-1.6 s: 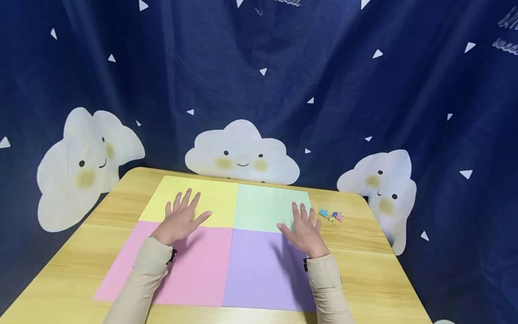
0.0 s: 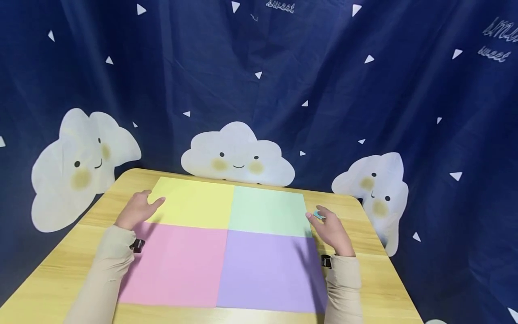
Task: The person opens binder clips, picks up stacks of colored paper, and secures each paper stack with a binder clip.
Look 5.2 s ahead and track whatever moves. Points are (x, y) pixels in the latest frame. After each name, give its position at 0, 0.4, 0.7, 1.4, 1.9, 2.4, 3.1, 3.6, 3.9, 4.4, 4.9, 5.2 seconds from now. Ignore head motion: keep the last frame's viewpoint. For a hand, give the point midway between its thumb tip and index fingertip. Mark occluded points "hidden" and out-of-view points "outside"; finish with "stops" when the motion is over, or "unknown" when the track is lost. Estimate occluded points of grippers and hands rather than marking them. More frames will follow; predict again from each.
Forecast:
left hand: (153, 196) (148, 199) (145, 201) (150, 208) (153, 209) (153, 208) (152, 207) (150, 204) (143, 204) (141, 203) stops
right hand: (312, 211) (334, 211) (347, 215) (342, 219) (333, 222) (328, 223) (329, 227) (332, 225) stops

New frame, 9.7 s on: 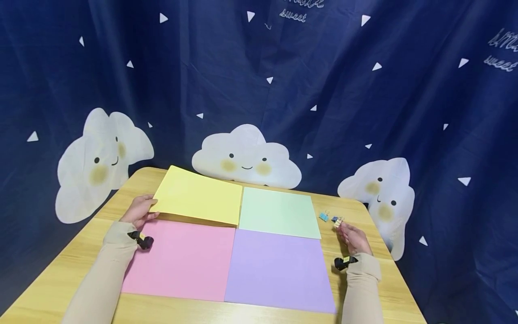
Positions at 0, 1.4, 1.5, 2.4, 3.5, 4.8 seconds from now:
yellow paper stack: (201, 196) (211, 194) (213, 194) (221, 194) (227, 192) (231, 191)
yellow binder clip: (338, 224) (338, 223) (339, 223) (337, 223) (321, 210) (310, 206)
left hand: (152, 198) (163, 196) (165, 196) (176, 196) (178, 194) (184, 194)
right hand: (340, 226) (339, 226) (339, 226) (338, 225) (324, 210) (313, 206)

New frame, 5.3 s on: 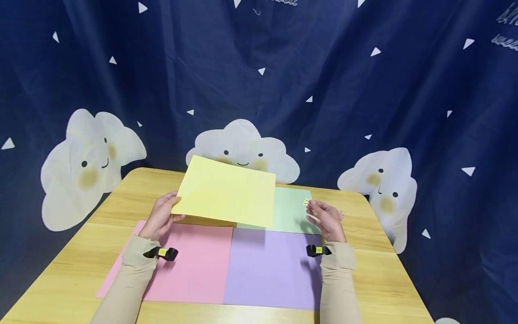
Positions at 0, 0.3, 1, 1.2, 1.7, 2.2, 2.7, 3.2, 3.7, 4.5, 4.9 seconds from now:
yellow paper stack: (228, 191) (230, 193) (234, 194) (235, 194) (237, 196) (238, 197) (242, 198) (244, 197) stops
yellow binder clip: (307, 202) (305, 201) (297, 201) (295, 202) stops
left hand: (179, 195) (180, 195) (184, 195) (185, 195) (186, 196) (188, 196) (193, 198) (194, 198) stops
right hand: (310, 202) (308, 201) (300, 200) (299, 202) stops

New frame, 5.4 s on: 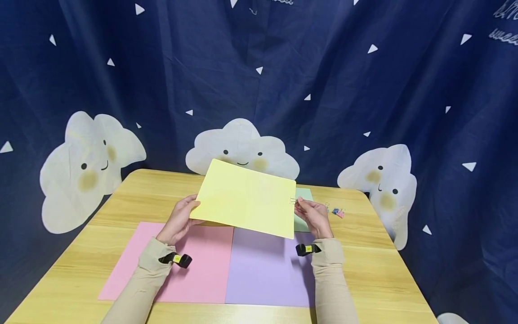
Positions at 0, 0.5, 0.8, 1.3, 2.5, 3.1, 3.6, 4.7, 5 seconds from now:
right hand: (295, 200) (295, 200) (295, 200) (295, 200) (295, 198) (284, 205) stops

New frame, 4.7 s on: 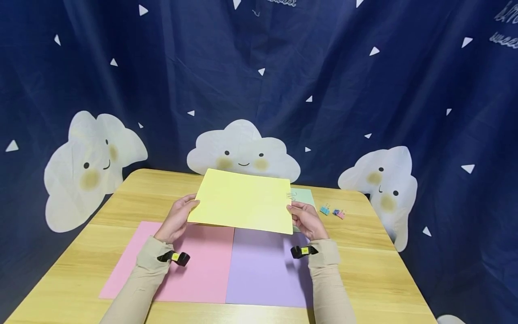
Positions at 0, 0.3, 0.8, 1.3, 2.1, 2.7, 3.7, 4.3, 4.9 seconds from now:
yellow paper stack: (244, 200) (244, 201) (242, 199) (234, 197) (214, 193) (206, 197) (200, 201) stops
yellow binder clip: (289, 195) (288, 197) (286, 195) (280, 191) (259, 186) (250, 189) (240, 195) stops
left hand: (196, 198) (197, 199) (194, 198) (186, 194) (166, 191) (160, 194) (154, 200) stops
right hand: (284, 206) (284, 208) (282, 206) (275, 201) (256, 195) (245, 199) (237, 204) stops

